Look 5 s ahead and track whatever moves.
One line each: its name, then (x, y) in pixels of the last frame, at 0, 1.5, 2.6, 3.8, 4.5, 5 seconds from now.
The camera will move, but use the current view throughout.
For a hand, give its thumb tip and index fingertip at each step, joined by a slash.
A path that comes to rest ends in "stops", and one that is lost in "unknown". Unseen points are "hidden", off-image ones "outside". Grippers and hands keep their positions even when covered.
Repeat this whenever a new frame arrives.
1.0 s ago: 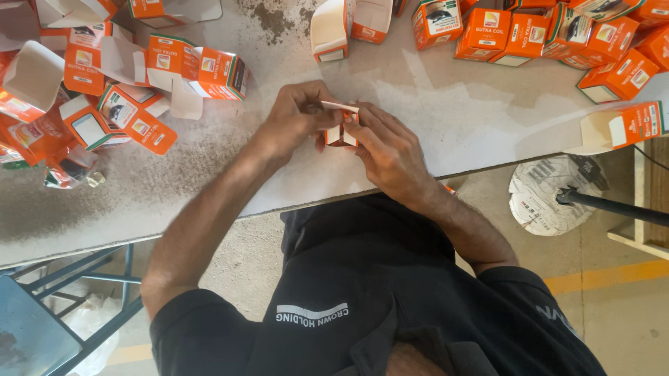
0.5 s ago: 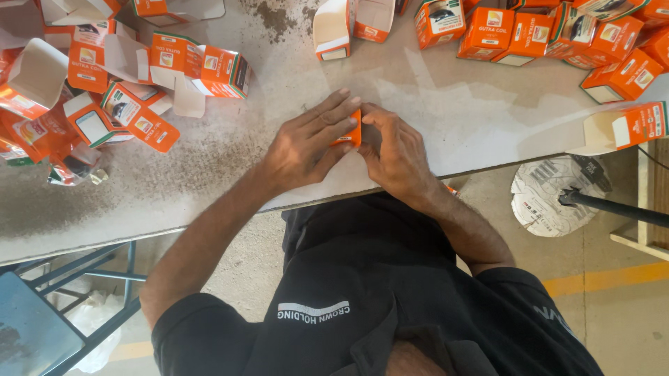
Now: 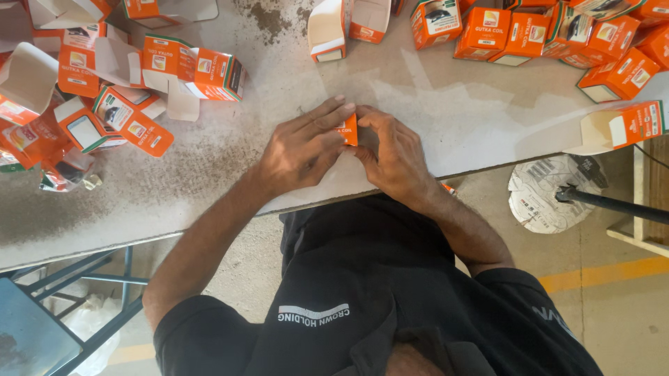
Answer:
small orange carton: (328, 31) (358, 105) (351, 113) (361, 116) (376, 101) hidden
small orange carton: (369, 20) (369, 20) (369, 20) (369, 20) (369, 20) (413, 69)
orange wrapped coil packet: hidden outside (355, 116) hidden hidden hidden
left hand: (345, 148)/(337, 137) (307, 4)/outside (354, 114)/(334, 81) (352, 134)/(354, 114) (351, 129)/(355, 97) (373, 50)/(383, 26)
right hand: (347, 147)/(365, 120) (359, 133)/(367, 86) (360, 139)/(366, 98) (363, 131)/(381, 107) (385, 115)/(380, 84) (394, 99)/(423, 47)

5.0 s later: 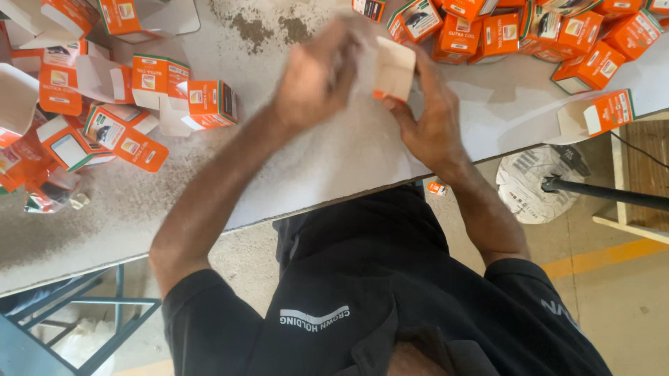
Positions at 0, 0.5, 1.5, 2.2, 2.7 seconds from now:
small orange carton: (393, 71) (369, 105) (339, 109) (338, 113) (344, 116)
orange wrapped coil packet: hidden (328, 8) (337, 109) hidden hidden
left hand: (353, 55)/(362, 32) (306, 13)/outside (336, 104)/(328, 89) (341, 107)/(334, 104) (340, 136)/(337, 122)
right hand: (377, 101)/(401, 50) (365, 127)/(375, 82) (347, 138)/(358, 97) (353, 133)/(349, 111) (355, 132)/(367, 106)

